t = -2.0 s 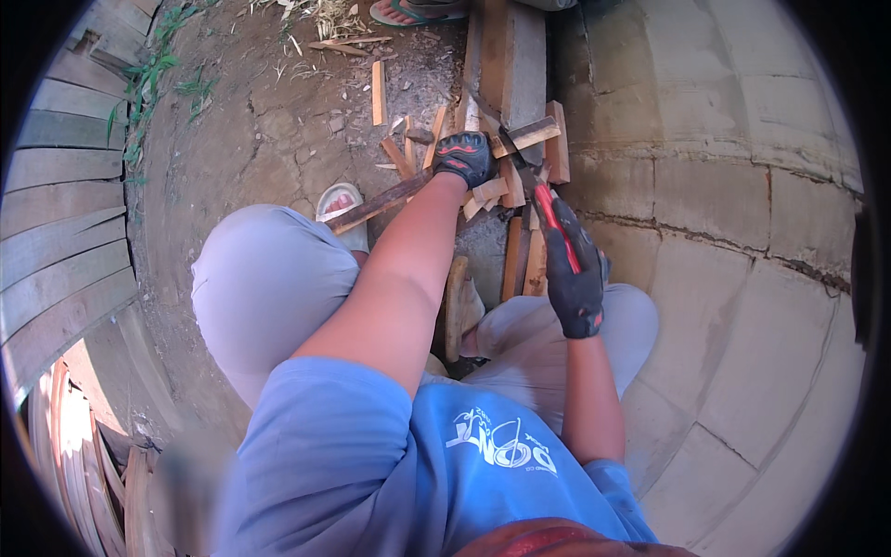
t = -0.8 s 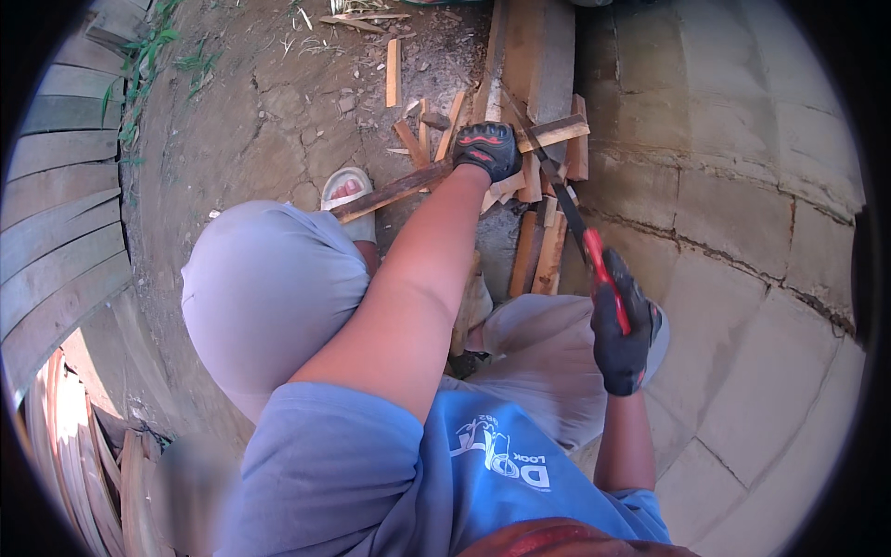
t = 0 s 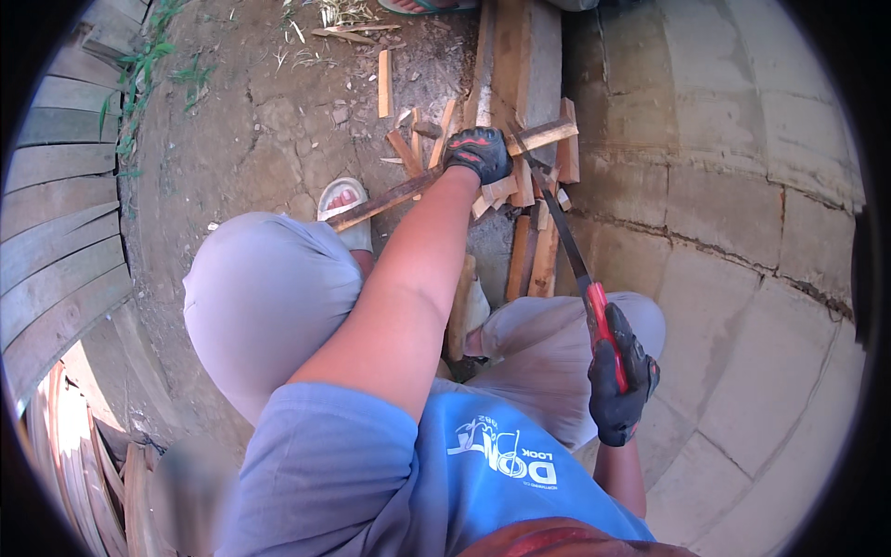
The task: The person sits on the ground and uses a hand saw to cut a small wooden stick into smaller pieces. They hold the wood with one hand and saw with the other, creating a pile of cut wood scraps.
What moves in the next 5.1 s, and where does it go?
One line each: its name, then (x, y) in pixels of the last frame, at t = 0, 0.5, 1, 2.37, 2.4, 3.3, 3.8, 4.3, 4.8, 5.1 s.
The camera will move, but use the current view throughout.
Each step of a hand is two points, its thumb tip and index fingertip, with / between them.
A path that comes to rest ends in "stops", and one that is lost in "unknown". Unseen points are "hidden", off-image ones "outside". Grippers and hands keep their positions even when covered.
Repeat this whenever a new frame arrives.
red-handled hand saw: (578, 265) (507, 100) (510, 106) (540, 165) (545, 174) (520, 118) (541, 158) (531, 145) (514, 103) (567, 239)
long wooden stick: (452, 171) (454, 178) (451, 176) (438, 168) stops
left hand: (506, 157)/(492, 146) (516, 158)/(501, 149) (511, 171)/(503, 175) (500, 149)/(492, 142) (500, 149)/(490, 141) (501, 146)/(486, 136) (500, 153)/(484, 138) (506, 155)/(490, 142) (505, 155)/(491, 144) (503, 157)/(486, 149)
right hand: (602, 343)/(609, 310) (520, 132)/(521, 109) (523, 142)/(525, 118) (572, 219)/(574, 193) (579, 233)/(581, 207) (549, 157)/(548, 133) (565, 208)/(566, 182) (556, 205)/(561, 182) (536, 140)/(537, 115) (587, 314)/(593, 284)

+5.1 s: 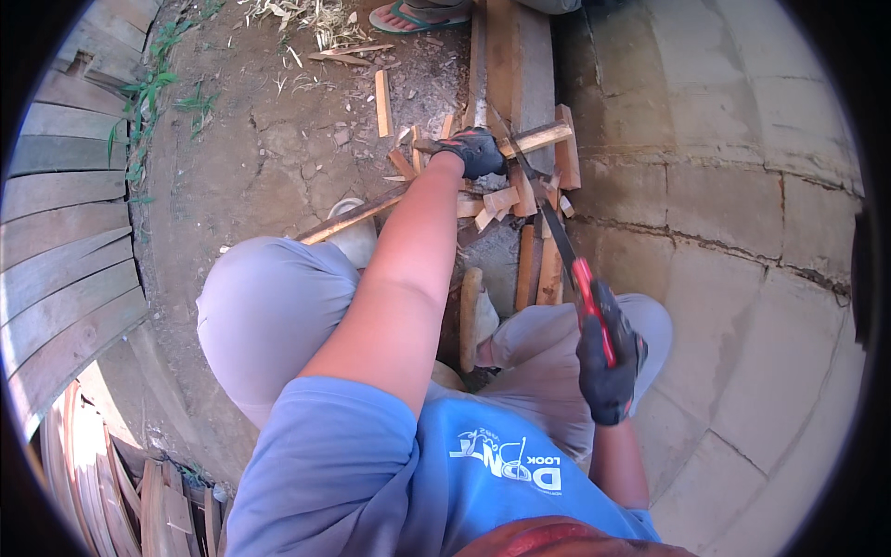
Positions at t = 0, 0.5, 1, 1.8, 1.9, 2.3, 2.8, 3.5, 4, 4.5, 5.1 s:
red-handled hand saw: (565, 248) (499, 115) (507, 117) (571, 275) (573, 283) (581, 303) (576, 294) (550, 227) (535, 170) (543, 211) (566, 315)
right hand: (589, 321)/(593, 291) (511, 151)/(514, 126) (526, 151)/(528, 126) (588, 350)/(596, 317) (592, 361)/(600, 328) (611, 386)/(616, 350) (608, 383)/(617, 345) (577, 291)/(577, 263) (555, 222)/(558, 194) (562, 263)/(563, 229) (568, 389)/(584, 363)

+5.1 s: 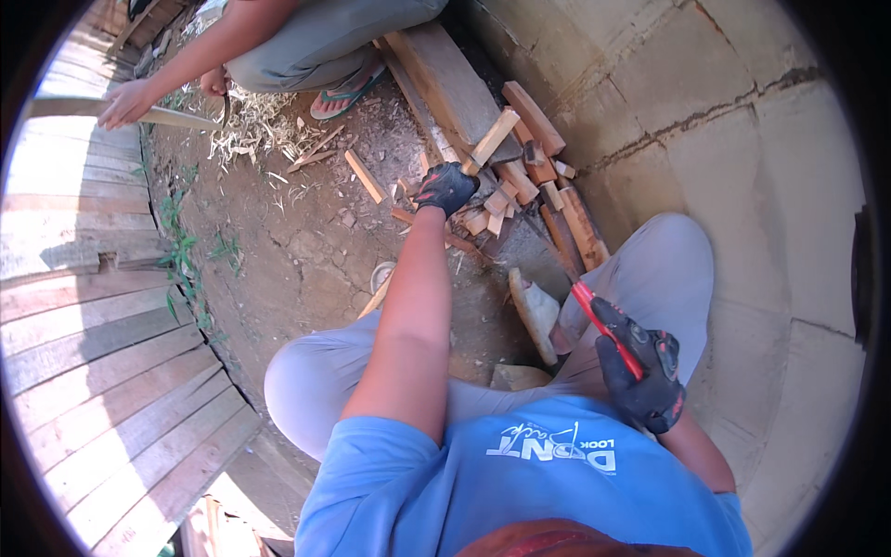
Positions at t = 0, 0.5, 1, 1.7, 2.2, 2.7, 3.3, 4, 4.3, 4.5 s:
red-handled hand saw: (571, 280) (537, 211) (541, 248) (589, 246) (578, 281) (583, 301) (682, 320) (673, 282) (607, 272) (577, 270)
long wooden stick: (437, 212) (440, 201) (307, 213) (391, 215) (420, 223) (419, 223) (389, 196) (436, 183) (420, 202) (424, 202)
left hand: (474, 179)/(460, 175) (474, 181)/(459, 174) (411, 168)/(403, 166) (461, 152)/(450, 138) (471, 209)/(448, 188) (477, 211)/(439, 188) (459, 135)/(430, 129) (457, 175)/(442, 161) (437, 197)/(422, 187) (456, 193)/(430, 182)
right hand: (607, 347)/(608, 316) (564, 252)/(557, 220) (597, 285)/(587, 245) (652, 323)/(655, 278) (644, 337)/(640, 294) (630, 352)/(631, 311) (712, 404)/(724, 359) (709, 369)/(717, 327) (652, 347)/(661, 301) (627, 333)/(632, 291)

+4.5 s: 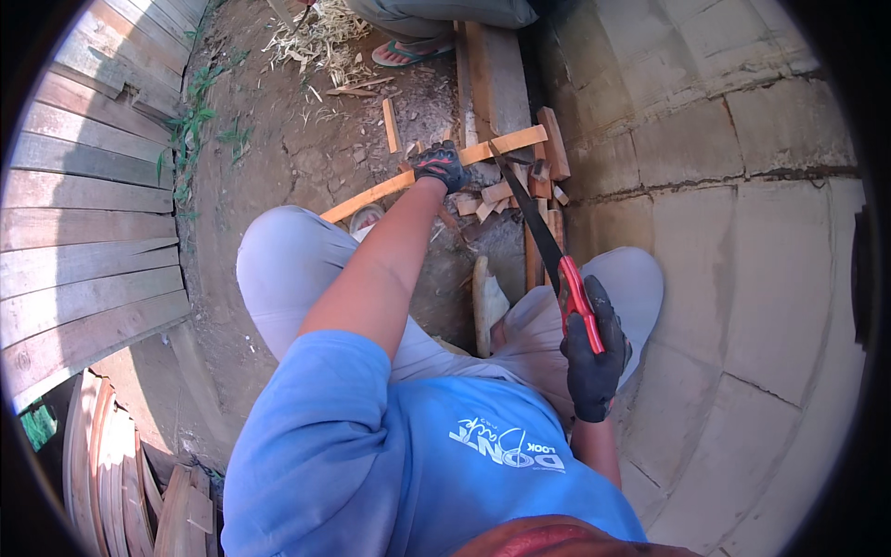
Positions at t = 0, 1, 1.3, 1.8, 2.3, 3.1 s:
red-handled hand saw: (550, 251) (544, 237) (540, 239) (538, 226) (521, 191) (511, 163)
left hand: (465, 171)/(447, 154) (485, 160)/(478, 151) stops
right hand: (575, 319)/(590, 286) (568, 309)/(576, 279) (567, 312)/(571, 283) (567, 285)/(572, 258) (542, 232)/(547, 206) (531, 206)/(533, 181)

